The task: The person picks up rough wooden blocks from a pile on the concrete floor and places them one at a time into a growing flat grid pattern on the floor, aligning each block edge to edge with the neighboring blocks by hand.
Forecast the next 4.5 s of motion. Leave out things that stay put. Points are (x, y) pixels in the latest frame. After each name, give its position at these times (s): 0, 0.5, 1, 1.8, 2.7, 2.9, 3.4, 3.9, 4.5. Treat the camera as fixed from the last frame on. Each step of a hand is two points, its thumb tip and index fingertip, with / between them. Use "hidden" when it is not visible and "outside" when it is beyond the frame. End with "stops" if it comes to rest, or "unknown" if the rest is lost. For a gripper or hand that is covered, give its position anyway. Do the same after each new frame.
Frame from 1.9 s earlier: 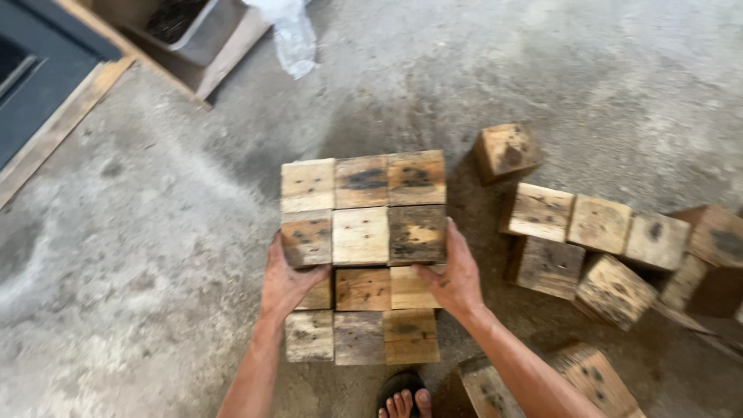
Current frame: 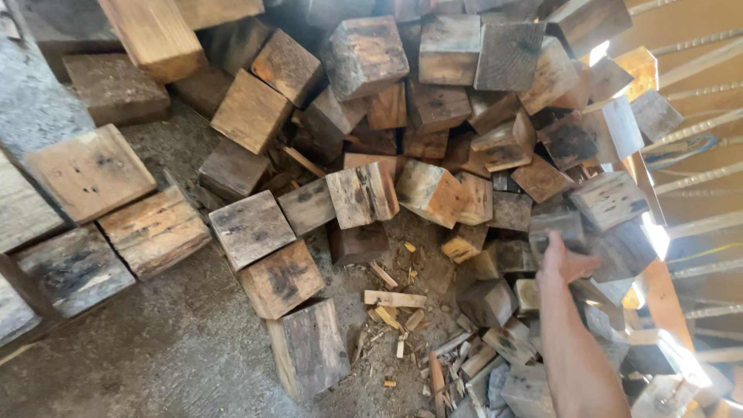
dark brown wooden block: (556, 236) (466, 311) outside outside (188, 417) outside (201, 390) outside outside
right hand: (550, 226)/(602, 251) (505, 320)/(473, 289) outside/(298, 349) outside/(141, 376) outside/(205, 347) outside/(218, 349) (248, 391)/(214, 323) outside/(20, 341) outside/(17, 362)

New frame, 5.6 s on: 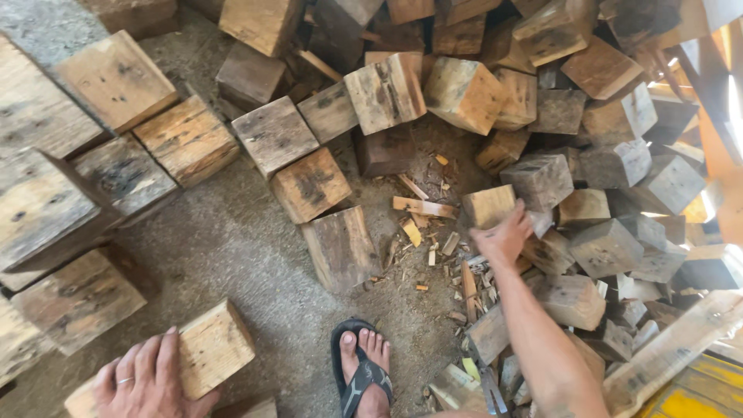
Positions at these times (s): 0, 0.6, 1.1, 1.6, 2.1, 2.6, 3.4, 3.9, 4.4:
pale tan block with white edge: (489, 207) (304, 314) (264, 315) (245, 217) (249, 209) stops
large green-stained wooden block: hidden (462, 96) (462, 96) (462, 96) (462, 96) (462, 96) (485, 297) (480, 301) (480, 301)
grey-tan grained wooden block: (513, 99) (513, 99) (513, 99) (513, 99) (513, 99) (513, 99) (513, 99) (506, 97) (478, 213)
orange block with nail holes: (110, 395) (136, 383) (131, 385) (133, 382) (118, 395) hidden hidden hidden (118, 390)
light yellow wooden block: (212, 346) (216, 337) (214, 341) (213, 339) (214, 341) (217, 333) (217, 332) (217, 332) (222, 336)
left hand: (214, 383)/(168, 329) (220, 385)/(177, 319) (221, 387)/(178, 319) (221, 380)/(174, 319) (216, 391)/(174, 319) (198, 335)/(197, 318) unknown
right hand: (469, 228)/(523, 195) (357, 332)/(326, 263) (308, 321)/(266, 276) (295, 224)/(238, 178) (359, 225)/(386, 171) (459, 177)/(500, 136) (507, 298)/(485, 250) (481, 107)/(533, 89) (505, 253)/(491, 195)

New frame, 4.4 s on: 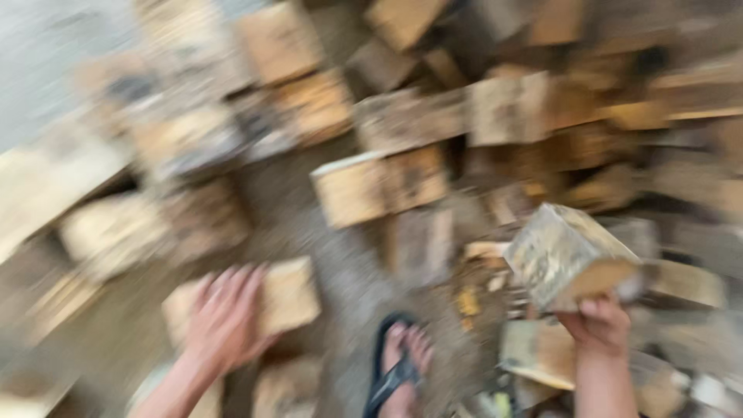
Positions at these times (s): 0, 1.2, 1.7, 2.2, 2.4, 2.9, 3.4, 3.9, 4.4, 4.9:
dark brown wooden block: (207, 218) (207, 218) (207, 218) (207, 218) (207, 218) (207, 218) (207, 218) (206, 224) (252, 256) (251, 252)
grey-tan grained wooden block: (569, 258) (325, 271) (298, 254) (304, 242) (321, 252) (268, 191) (270, 189) (277, 204) (315, 243) (315, 241)
cream block with dark speckles: (114, 235) (114, 235) (114, 235) (114, 235) (114, 235) (114, 235) (114, 235) (130, 227) (182, 252) (184, 243)
orange block with nail holes: (194, 311) (194, 330) (193, 329) (192, 328) (189, 328) (194, 327) (189, 343) stops
light yellow wooden block: (287, 295) (275, 320) (274, 318) (274, 318) (274, 317) (276, 315) (266, 325) stops
left hand: (275, 335)/(260, 266) (257, 352)/(255, 285) (264, 355)/(254, 285) (262, 356)/(254, 285) (265, 352)/(253, 283) (267, 351)/(254, 282) (270, 334)/(238, 271) (185, 232)/(101, 191) (231, 258)/(159, 212) (221, 268)/(176, 209)
right hand: (591, 308)/(588, 243) (354, 293)/(321, 244) (345, 260)/(285, 217) (345, 268)/(297, 202) (357, 277)/(312, 217) (308, 204)/(266, 157) (274, 226)/(271, 174) (267, 236)/(307, 169) (303, 272)/(339, 214) (300, 271)/(335, 216)

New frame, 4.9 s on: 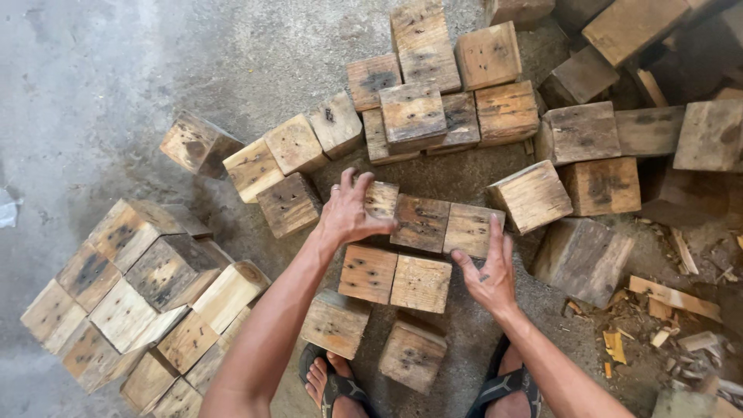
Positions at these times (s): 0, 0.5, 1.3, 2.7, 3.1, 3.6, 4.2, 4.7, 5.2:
dark brown wooden block: (420, 223) (419, 223) (419, 222) (400, 206) stops
grey-tan grained wooden block: (472, 231) (472, 228) (472, 228) (451, 209) (538, 317) (427, 294) (420, 291) stops
cream block with dark speckles: (374, 203) (372, 208) (373, 216) (348, 195) (451, 279) (370, 283) stops
left hand: (392, 230)/(371, 178) (395, 236)/(364, 175) (393, 254)/(386, 191) (338, 234)/(352, 159) (440, 320)/(465, 228) (358, 322)/(378, 250) (361, 322)/(377, 246) (380, 329)/(388, 246) (380, 324)/(391, 250)
right hand: (454, 253)/(495, 214) (446, 258)/(480, 219) (450, 258)/(478, 219) (458, 236)/(470, 189) (523, 354)/(578, 300) (434, 330)/(443, 276) (422, 322)/(429, 269) (421, 343)/(449, 264) (429, 327)/(450, 258)

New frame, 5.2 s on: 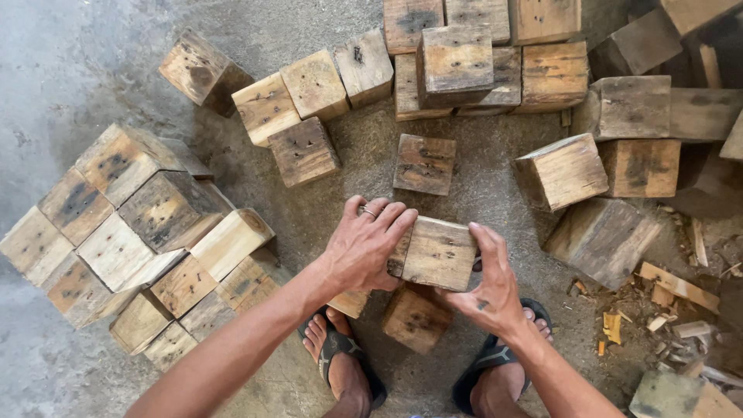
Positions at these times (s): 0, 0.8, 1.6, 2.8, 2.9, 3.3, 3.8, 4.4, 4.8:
dark brown wooden block: (424, 165) (424, 165) (424, 165) (482, 273) (483, 272) (481, 272) (476, 273) (489, 170) (427, 136)
grey-tan grained wooden block: (440, 253) (464, 167) (390, 180) (410, 251) (414, 252) stops
cream block with dark speckles: (387, 244) (412, 163) (333, 176) (357, 240) (361, 240) (364, 241) (364, 243) (368, 238) (367, 238)
left hand: (391, 285)/(413, 210) (421, 203)/(436, 121) (359, 224)/(361, 140) (367, 284)/(384, 211) (371, 284)/(392, 212) (373, 284)/(398, 213) (375, 286)/(398, 215) (376, 280)/(397, 209) (379, 279)/(399, 209)
right hand: (440, 292)/(473, 225) (441, 211)/(479, 132) (476, 215)/(500, 169) (487, 316)/(505, 245) (485, 317)/(504, 245) (481, 313)/(498, 240) (473, 312)/(495, 240) (499, 207)/(501, 129) (453, 164)/(465, 116)

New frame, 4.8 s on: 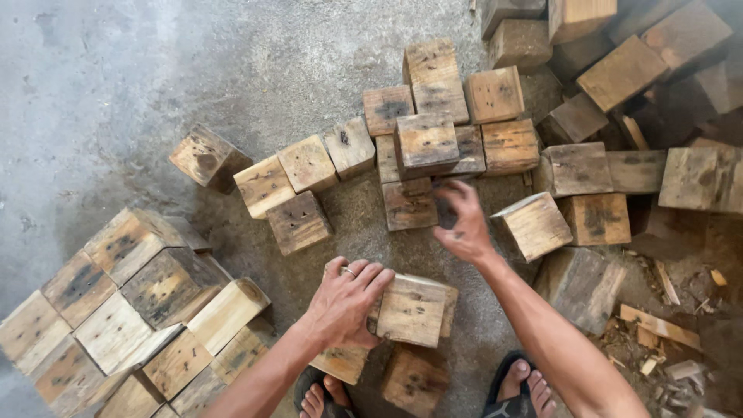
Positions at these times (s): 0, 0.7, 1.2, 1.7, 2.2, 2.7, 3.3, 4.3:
grey-tan grained wooden block: (412, 311) (413, 313) (409, 316) (412, 314) (361, 332) (178, 364) (177, 356) (194, 336)
cream block with dark speckles: (361, 302) (362, 304) (361, 303) (358, 302) (280, 371) (119, 413) (115, 408) (145, 362)
grey and orange stained block: (426, 140) (497, 276) (466, 326) (465, 325) (422, 302) (201, 331) (212, 315) (242, 369)
left hand: (375, 343)/(389, 272) (371, 347)/(388, 276) (370, 348)/(388, 275) (379, 351)/(389, 266) (334, 386)/(306, 313) (201, 405)/(143, 356) (172, 394)/outside (368, 350)/(375, 287)
right hand: (435, 226)/(441, 184) (499, 322)/(528, 246) (486, 363)/(489, 291) (478, 364)/(491, 293) (445, 283)/(429, 264) (252, 343)/(202, 298) (247, 332)/(235, 287) (485, 369)/(483, 331)

